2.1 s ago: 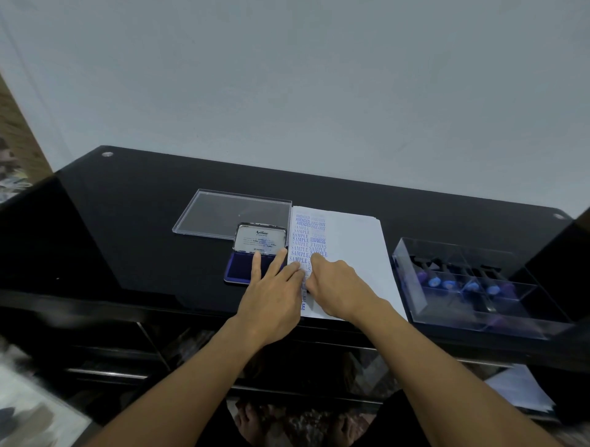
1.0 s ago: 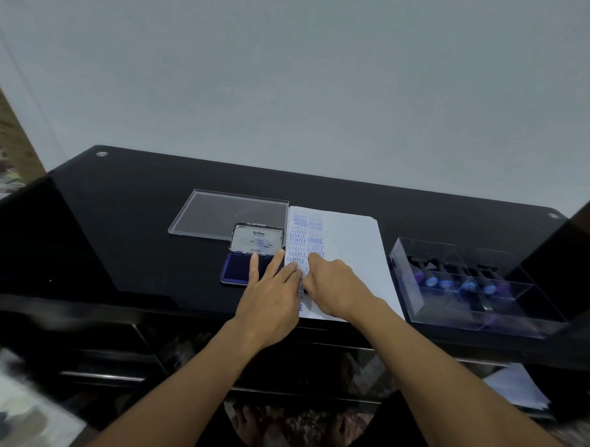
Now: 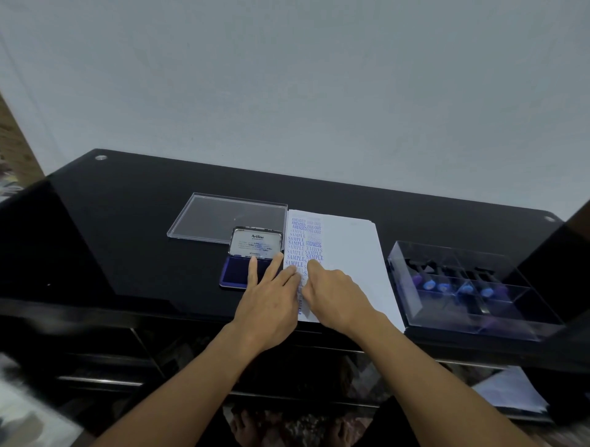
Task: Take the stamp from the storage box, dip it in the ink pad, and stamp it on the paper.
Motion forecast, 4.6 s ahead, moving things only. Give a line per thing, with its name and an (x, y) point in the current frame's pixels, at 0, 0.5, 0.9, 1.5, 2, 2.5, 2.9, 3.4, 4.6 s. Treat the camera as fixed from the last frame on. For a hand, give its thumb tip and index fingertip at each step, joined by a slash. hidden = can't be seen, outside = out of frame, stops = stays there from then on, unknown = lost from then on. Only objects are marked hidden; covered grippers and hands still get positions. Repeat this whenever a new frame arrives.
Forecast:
black rubber stamp with blue top: hidden hidden (306, 290) (307, 291) (345, 255) (352, 262) (411, 261) (519, 277) (492, 309)
left hand: (291, 290)/(298, 269) (293, 288)/(299, 268) (293, 290)/(298, 270) (284, 296)/(285, 288) (283, 266)/(288, 251) (303, 265)/(303, 249) (370, 259)/(370, 241) (455, 269)/(453, 255) (490, 303)/(486, 287)
right hand: (305, 280)/(314, 283) (304, 276)/(314, 279) (305, 276)/(314, 280) (309, 273)/(317, 278) (353, 238)/(356, 249) (358, 249)/(356, 259) (414, 254)/(413, 257) (537, 272)/(528, 280) (501, 305)/(498, 306)

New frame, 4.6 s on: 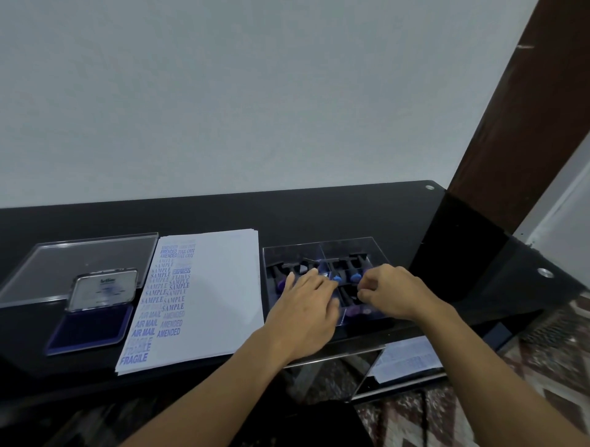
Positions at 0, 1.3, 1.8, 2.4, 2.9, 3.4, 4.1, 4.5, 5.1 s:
black rubber stamp with purple top: (279, 280) hidden (279, 263) (243, 246) (160, 262) (92, 292) (73, 305) (58, 305) (57, 317)
left hand: (336, 295)/(339, 278) (257, 274)/(266, 265) (254, 271)/(259, 251) (186, 261)/(189, 237) (95, 279)/(105, 255) (28, 317)/(41, 283) (8, 327)/(23, 300) (26, 324)/(38, 301) (37, 330)/(47, 310)
right hand: (357, 291)/(357, 292) (281, 271)/(274, 284) (273, 270)/(271, 273) (247, 236)/(247, 242) (166, 253)/(158, 263) (99, 280)/(86, 298) (80, 286)/(81, 298) (50, 295)/(70, 300) (51, 311)/(64, 312)

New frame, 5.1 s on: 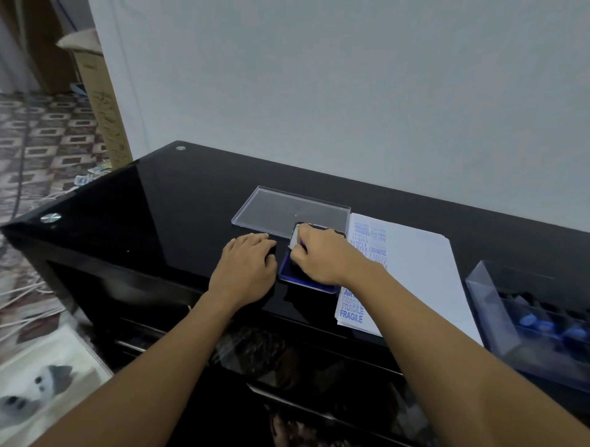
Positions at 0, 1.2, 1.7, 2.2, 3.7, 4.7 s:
black rubber stamp with purple top: (299, 251) (299, 252) (300, 250) (299, 251) (298, 251) (375, 255)
left hand: (269, 254)/(272, 242) (270, 254)/(273, 240) (270, 252)/(273, 239) (270, 254)/(273, 240) (270, 255)/(274, 243) (330, 253)/(328, 237)
right hand: (295, 244)/(304, 249) (298, 250)/(306, 250) (297, 249)/(304, 249) (297, 250)/(305, 249) (297, 251)/(305, 250) (373, 244)/(379, 248)

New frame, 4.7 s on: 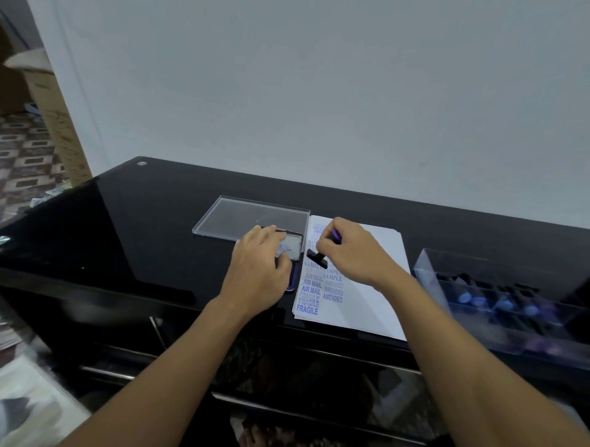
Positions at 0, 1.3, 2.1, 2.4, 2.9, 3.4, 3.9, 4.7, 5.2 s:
black rubber stamp with purple top: (324, 251) (334, 289) (335, 288) (334, 288) (334, 287) (335, 289) (335, 290) (335, 289) (352, 258)
left hand: (282, 252)/(283, 238) (300, 284)/(303, 265) (299, 285)/(302, 266) (301, 285)/(302, 268) (301, 285)/(302, 268) (301, 286)/(302, 268) (301, 286)/(302, 268) (299, 280)/(303, 260) (278, 247)/(282, 225)
right hand: (322, 240)/(328, 243) (326, 282)/(340, 289) (326, 284)/(337, 288) (325, 284)/(338, 288) (325, 283)/(337, 285) (325, 285)/(338, 288) (326, 287)/(339, 290) (326, 286)/(336, 287) (344, 246)/(351, 255)

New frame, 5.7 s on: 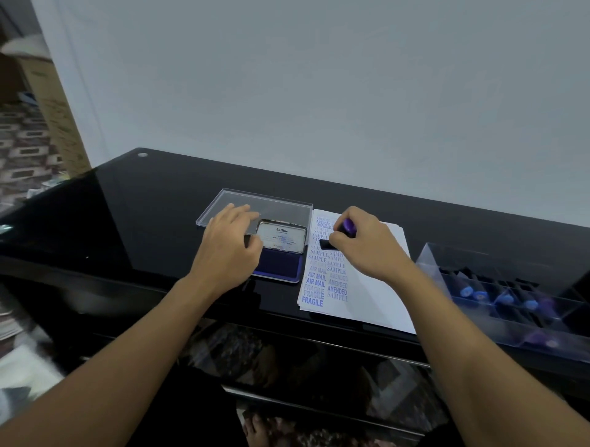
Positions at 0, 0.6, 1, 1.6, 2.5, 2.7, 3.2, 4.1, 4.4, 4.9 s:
black rubber stamp with purple top: (338, 236) (267, 232) (259, 237) (258, 239) (259, 240) (257, 238) (260, 241) (259, 239) stops
left hand: (252, 235)/(256, 212) (233, 251)/(232, 235) stops
right hand: (333, 232)/(339, 232) (260, 231)/(269, 234) (252, 237)/(263, 239) (251, 239)/(261, 238) (253, 241)/(263, 241) (251, 238)/(261, 237) (255, 242)/(265, 242) (253, 240)/(263, 239) stops

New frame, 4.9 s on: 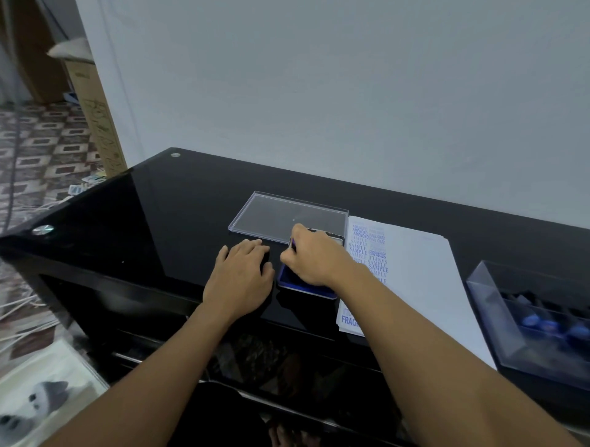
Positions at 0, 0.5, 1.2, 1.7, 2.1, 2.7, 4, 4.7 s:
black rubber stamp with purple top: (292, 246) (315, 242) (396, 290) (390, 306) (387, 309) stops
left hand: (267, 261)/(267, 244) (268, 244)/(269, 223) (354, 282)/(356, 261) (344, 297)/(349, 273) (344, 296)/(349, 273) (344, 296)/(347, 274) stops
right hand: (287, 248)/(297, 248) (309, 241)/(321, 246) (383, 276)/(409, 288) (382, 292)/(397, 304) (376, 295)/(394, 307) (374, 301)/(388, 310) stops

